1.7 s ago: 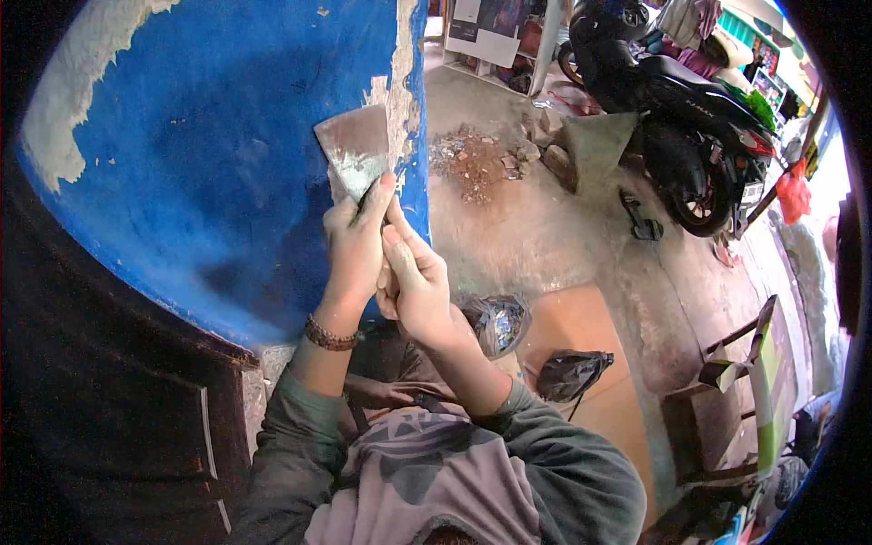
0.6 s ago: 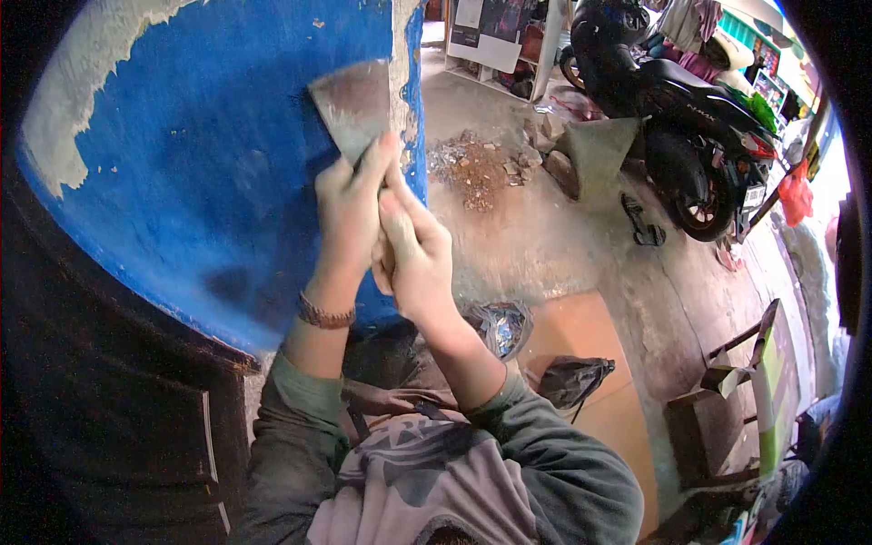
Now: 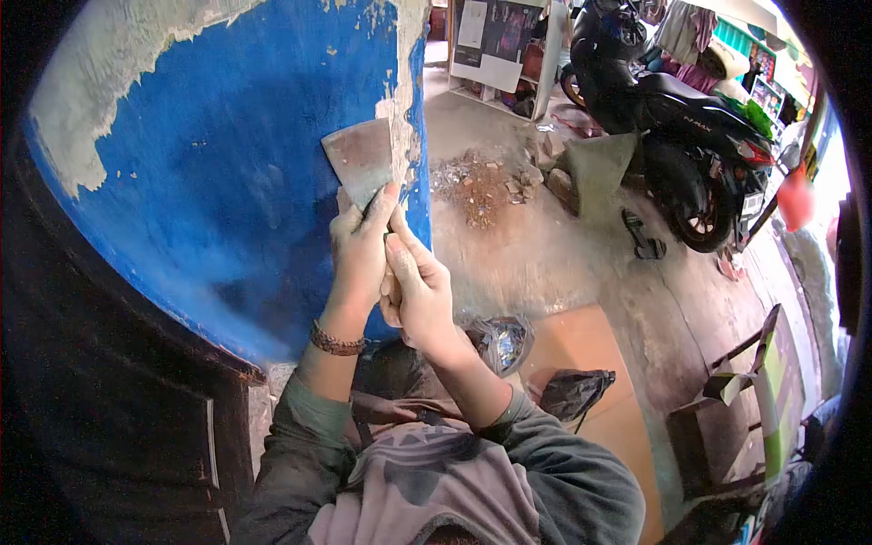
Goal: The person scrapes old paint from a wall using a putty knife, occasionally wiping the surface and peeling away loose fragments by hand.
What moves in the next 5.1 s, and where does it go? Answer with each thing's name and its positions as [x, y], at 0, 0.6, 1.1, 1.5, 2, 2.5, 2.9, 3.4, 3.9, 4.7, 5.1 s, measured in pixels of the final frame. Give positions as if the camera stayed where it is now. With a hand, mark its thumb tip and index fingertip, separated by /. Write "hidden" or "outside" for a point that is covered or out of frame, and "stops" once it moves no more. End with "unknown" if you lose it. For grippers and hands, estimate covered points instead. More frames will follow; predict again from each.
metal putty knife: [367, 184] [365, 152] [369, 156] [375, 143] [368, 121] [377, 152] [380, 119] [374, 62] [352, 30] [409, 344] [402, 265]
left hand: [385, 176]/[393, 187] [388, 155]/[396, 177] [392, 148]/[402, 168] [395, 138]/[405, 157] [395, 113]/[406, 139] [400, 134]/[413, 148] [405, 111]/[416, 125] [402, 47]/[413, 76] [383, 21]/[398, 49] [358, 362]/[353, 366] [392, 294]/[387, 274]
right hand: [395, 230]/[389, 196] [392, 208]/[388, 176] [395, 216]/[392, 181] [398, 198]/[395, 165] [404, 174]/[395, 141] [409, 199]/[400, 167] [412, 175]/[404, 143] [414, 113]/[406, 87] [396, 103]/[388, 81] [425, 359]/[429, 345] [434, 304]/[419, 285]

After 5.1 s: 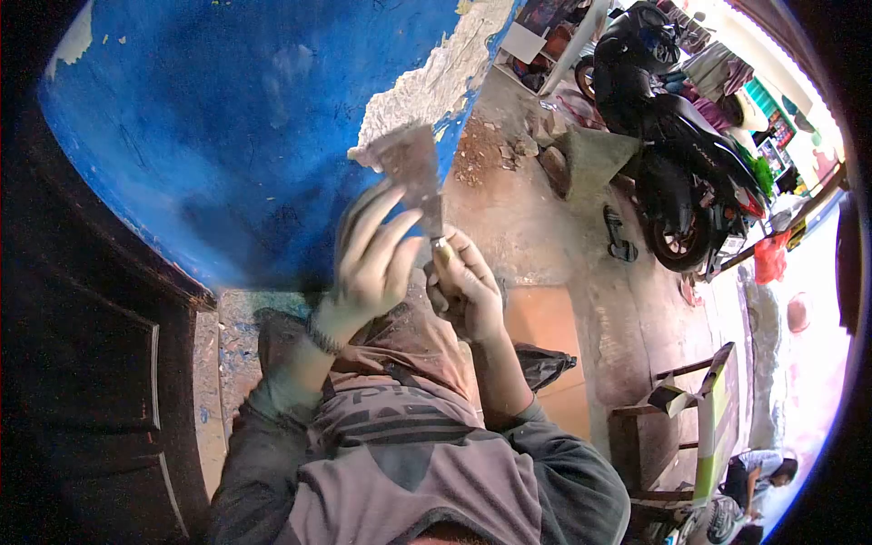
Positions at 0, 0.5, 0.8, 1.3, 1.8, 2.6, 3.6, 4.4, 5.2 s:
metal putty knife: [424, 202] [446, 156] [455, 147] [424, 126] [432, 153] [448, 140] [452, 138] [466, 94] [468, 117]
left hand: [413, 233]/[413, 208] [468, 197]/[481, 148] [478, 190]/[475, 123] [446, 163]/[437, 102] [448, 196]/[444, 139] [490, 191]/[482, 131] [490, 157]/[483, 152] [498, 125]/[490, 117] [499, 153]/[489, 143]
right hand: [456, 254]/[435, 228] [487, 219]/[474, 189] [499, 201]/[488, 173] [466, 178]/[452, 155] [476, 208]/[463, 183] [497, 198]/[482, 172] [490, 194]/[474, 172] [499, 169]/[484, 144] [484, 188]/[478, 160]

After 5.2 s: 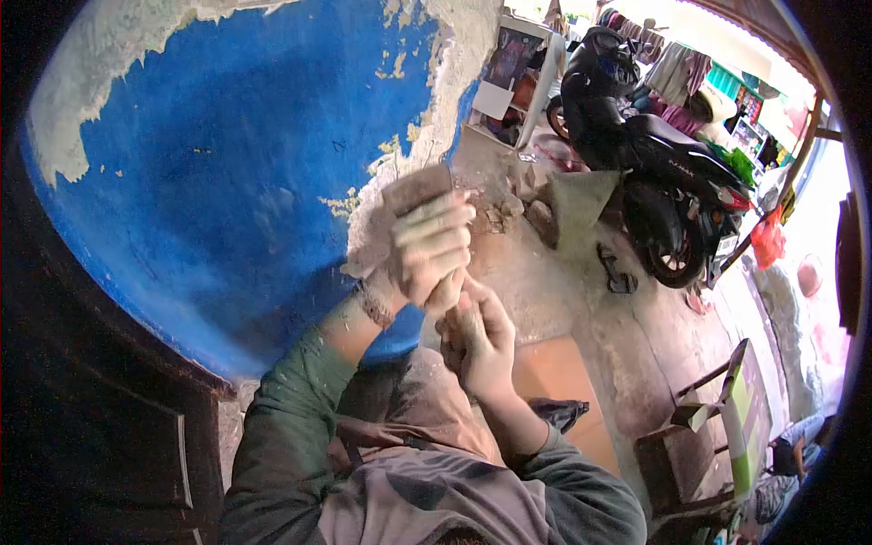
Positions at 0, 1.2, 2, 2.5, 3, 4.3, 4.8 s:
metal putty knife: [433, 234] [448, 211] [462, 173] [467, 203] [468, 172] [476, 176] [488, 136]
left hand: [463, 267]/[455, 255] [480, 243]/[471, 232] [495, 206]/[488, 195] [498, 229]/[491, 218] [501, 209]/[488, 195] [512, 210]/[500, 195] [521, 170]/[506, 155]
right hand: [457, 295]/[450, 267] [485, 277]/[472, 250] [499, 241]/[482, 218] [503, 259]/[487, 234] [505, 237]/[492, 209] [515, 236]/[500, 212] [527, 201]/[510, 172]

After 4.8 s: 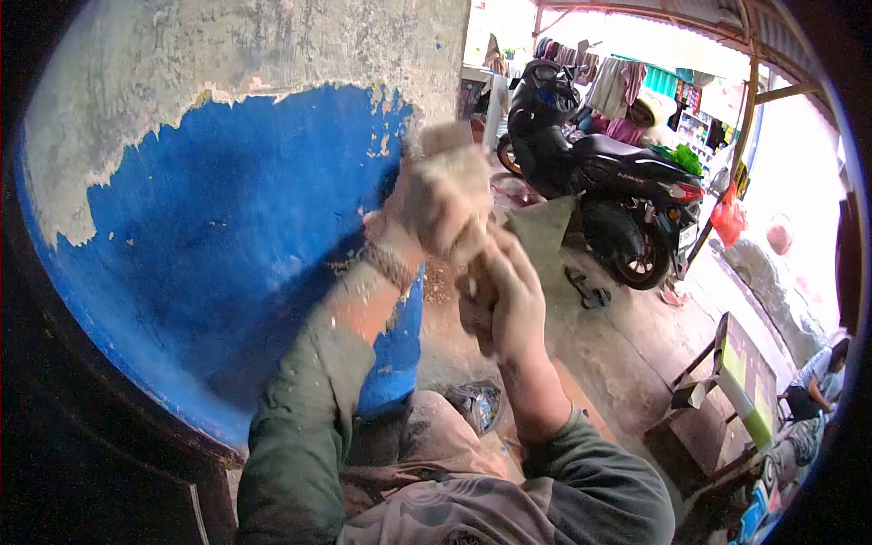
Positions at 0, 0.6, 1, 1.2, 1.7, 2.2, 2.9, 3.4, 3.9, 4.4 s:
metal putty knife: [455, 195] [461, 215] [459, 189] [458, 176] [461, 188] [463, 164] [456, 192] [429, 276] [415, 275] [433, 269]
left hand: [484, 217]/[471, 207] [495, 234]/[482, 223] [494, 201]/[476, 195] [495, 194]/[477, 191] [502, 199]/[482, 195] [499, 171]/[482, 173] [489, 206]/[468, 199] [458, 288]/[447, 282] [450, 299]/[442, 284] [467, 281]/[455, 275]
right hand: [493, 240]/[476, 220] [498, 249]/[481, 231] [496, 228]/[478, 211] [498, 222]/[479, 205] [500, 224]/[483, 207] [503, 204]/[486, 187] [487, 231]/[469, 218] [460, 315]/[451, 296] [458, 323]/[438, 298] [473, 306]/[458, 291]

